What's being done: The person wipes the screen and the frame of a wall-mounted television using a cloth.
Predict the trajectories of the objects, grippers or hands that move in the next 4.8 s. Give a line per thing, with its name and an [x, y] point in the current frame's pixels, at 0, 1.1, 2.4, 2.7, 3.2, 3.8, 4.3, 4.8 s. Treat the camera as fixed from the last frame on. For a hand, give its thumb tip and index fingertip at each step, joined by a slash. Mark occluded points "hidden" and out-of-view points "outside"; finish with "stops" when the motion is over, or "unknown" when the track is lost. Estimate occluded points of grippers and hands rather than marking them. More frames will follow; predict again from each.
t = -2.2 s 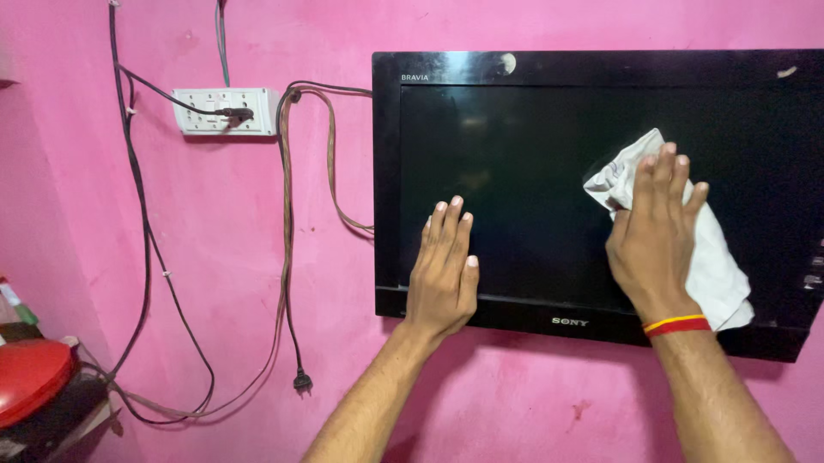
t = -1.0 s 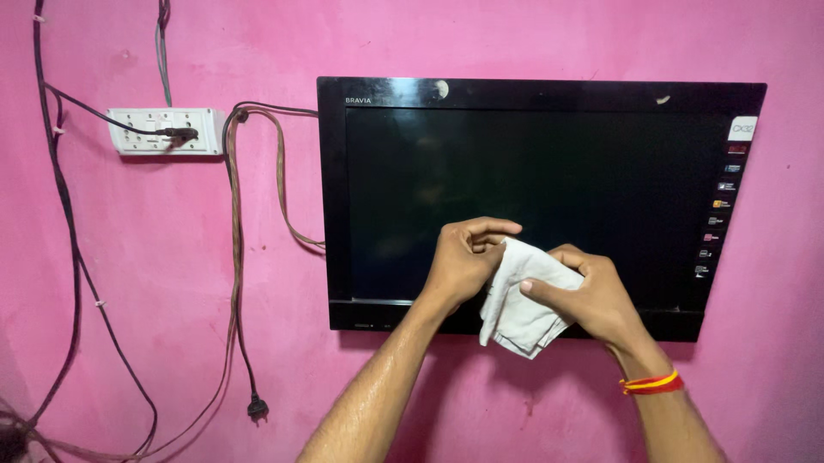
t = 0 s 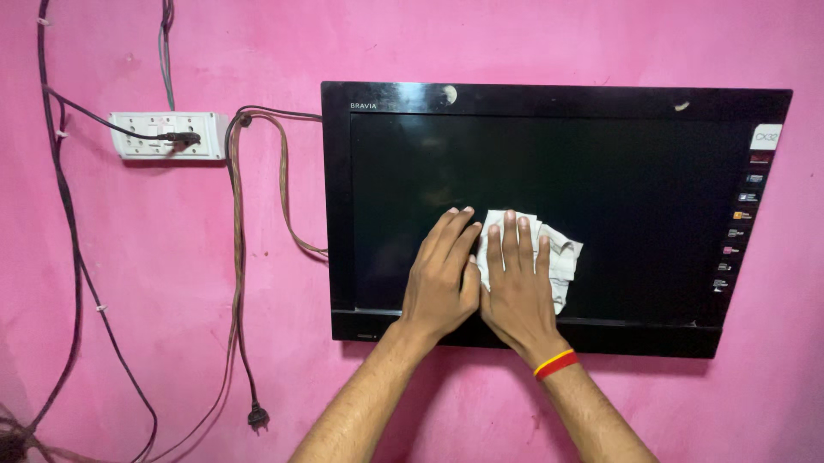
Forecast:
white cloth: [534, 260] [478, 251] [581, 160] [593, 137] [679, 112] [667, 116] [681, 107] [749, 113]
left hand: [466, 262]/[474, 226] [444, 235]/[442, 198] [534, 182]/[527, 132] [547, 161]/[539, 108] [566, 139]/[558, 91] [575, 142]/[567, 97] [627, 141]/[633, 90] [655, 141]/[662, 90]
right hand: [480, 272]/[499, 226] [422, 284]/[421, 241] [533, 181]/[535, 131] [551, 161]/[547, 109] [633, 128]/[660, 76] [620, 119]/[653, 73] [630, 136]/[654, 78] [702, 130]/[739, 82]

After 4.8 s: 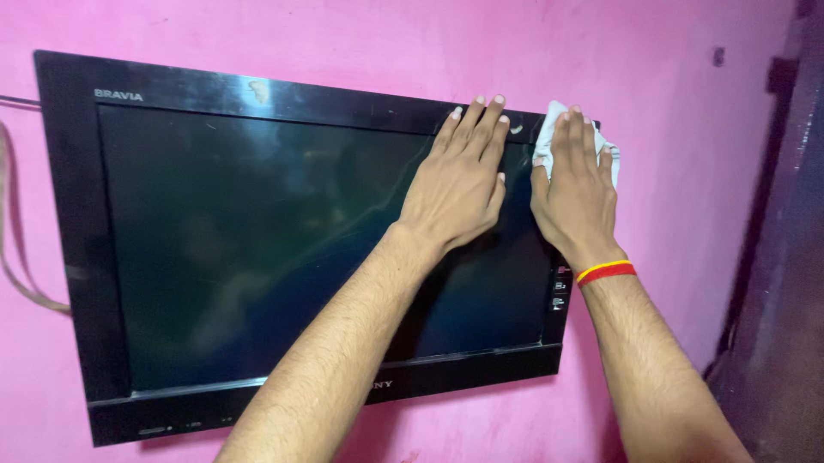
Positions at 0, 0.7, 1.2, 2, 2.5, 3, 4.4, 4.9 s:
white cloth: [577, 148] [567, 142] [596, 138] [585, 137] [591, 144] [556, 131] [592, 210] [598, 152]
left hand: [498, 174]/[499, 117] [522, 168]/[532, 113] [532, 166]/[539, 124] [537, 161]/[541, 122] [532, 166]/[549, 118] [515, 160]/[518, 117] [553, 230]/[561, 185] [549, 209]/[561, 160]
right hand: [538, 164]/[565, 115] [535, 164]/[545, 108] [572, 155]/[599, 111] [560, 163]/[582, 113] [563, 156]/[592, 115] [522, 167]/[532, 111] [572, 231]/[592, 188] [580, 174]/[603, 129]

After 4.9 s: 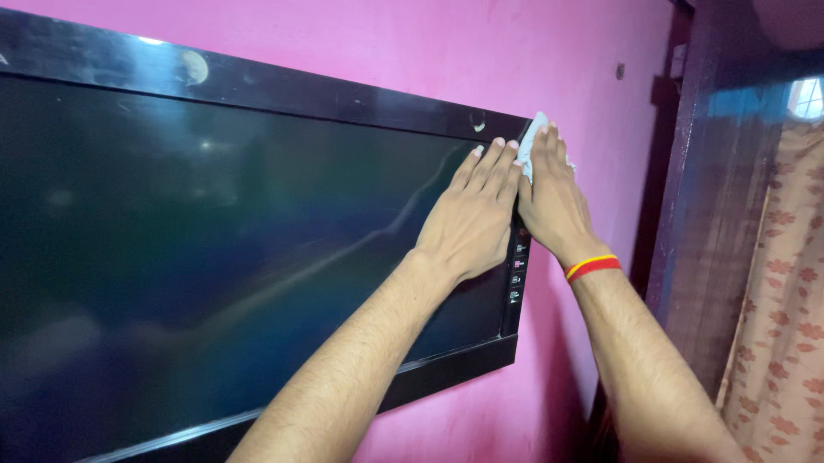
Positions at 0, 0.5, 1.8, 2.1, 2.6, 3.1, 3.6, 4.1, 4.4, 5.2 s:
white cloth: [541, 152] [526, 197] [525, 192] [533, 234] [538, 282] [538, 214] [527, 294] [526, 299] [532, 241] [517, 330]
left hand: [501, 213]/[513, 160] [487, 239]/[501, 185] [491, 241]/[501, 186] [497, 253]/[509, 201] [486, 263]/[497, 206] [469, 269]/[482, 209] [473, 294]/[481, 233] [468, 311]/[479, 257] [464, 308]/[474, 255] [452, 297]/[461, 247]
right hand: [523, 174]/[545, 128] [514, 212]/[536, 170] [505, 210]/[525, 169] [503, 257]/[517, 207] [511, 309]/[509, 248] [519, 251]/[514, 181] [513, 321]/[504, 261] [515, 333]/[506, 272] [518, 277]/[512, 207] [505, 360]/[498, 296]

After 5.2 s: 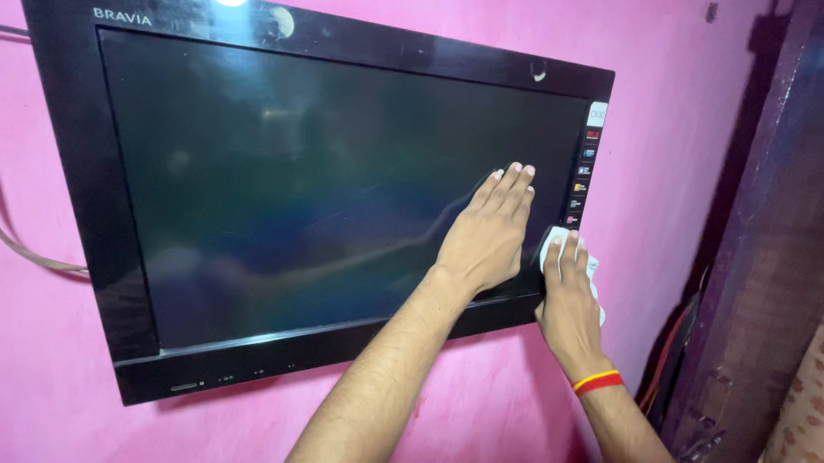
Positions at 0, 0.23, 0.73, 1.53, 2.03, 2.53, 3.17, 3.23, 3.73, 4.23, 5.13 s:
white cloth: [572, 270] [579, 243] [591, 194] [571, 297] [588, 270] [618, 178] [585, 273] [585, 268] [617, 141] [591, 213] [579, 301]
left hand: [512, 231]/[524, 186] [508, 236]/[524, 188] [513, 242]/[530, 194] [507, 293]/[520, 245] [507, 304]/[520, 255] [511, 285]/[523, 247] [525, 287]/[536, 244] [526, 286]/[538, 244] [525, 239]/[534, 200] [516, 277]/[524, 242] [472, 374]/[486, 330]
right hand: [557, 297]/[556, 237] [566, 275]/[563, 212] [572, 225]/[570, 160] [557, 324]/[551, 266] [567, 307]/[561, 245] [581, 225]/[582, 152] [567, 308]/[562, 241] [566, 302]/[563, 237] [591, 182]/[586, 113] [572, 247]/[568, 184] [562, 330]/[565, 283]

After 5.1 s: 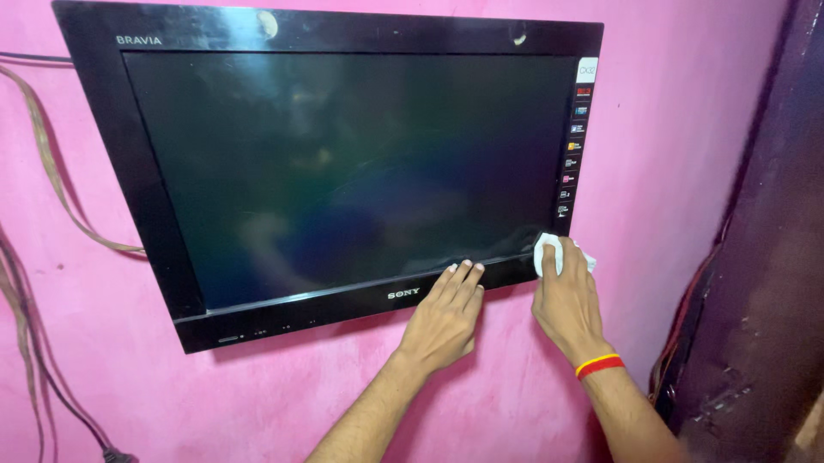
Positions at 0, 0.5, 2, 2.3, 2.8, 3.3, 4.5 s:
white cloth: [561, 257] [563, 255] [564, 254] [536, 258] [540, 260] [516, 268] [499, 273]
left hand: [465, 321]/[476, 285] [478, 313]/[485, 282] [455, 295]/[454, 293] [454, 296]/[454, 292] [451, 305]/[451, 300] [402, 329]/[417, 295] [415, 304]/[412, 294]
right hand: [547, 284]/[549, 242] [559, 270]/[551, 250] [560, 268]/[542, 251] [532, 273]/[513, 256] [535, 277]/[514, 257] [500, 278]/[494, 265] [444, 276]/[435, 271]

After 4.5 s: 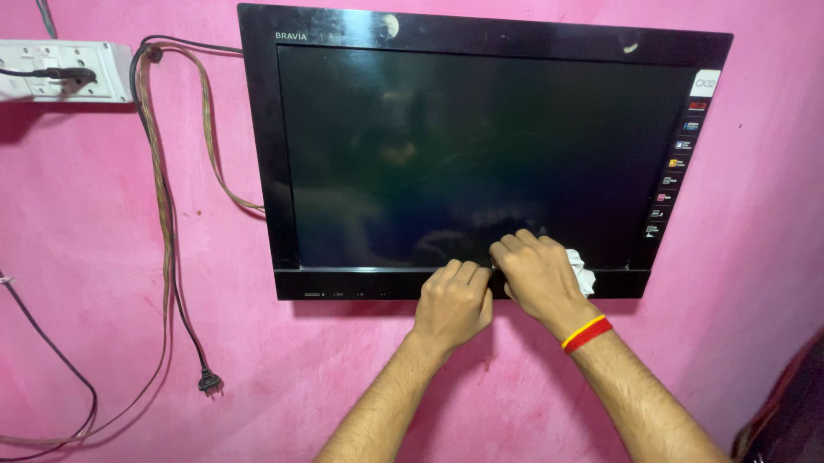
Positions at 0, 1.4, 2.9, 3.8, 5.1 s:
white cloth: [569, 273] [611, 276] [591, 118] [510, 101] [323, 157]
left hand: [482, 287]/[482, 278] [469, 289]/[474, 276] [403, 189]/[402, 152] [307, 131]/[274, 80] [251, 178]/[241, 132]
right hand: [514, 267]/[506, 261] [572, 271]/[560, 261] [530, 132]/[556, 71] [446, 92]/[493, 41] [262, 181]/[263, 120]

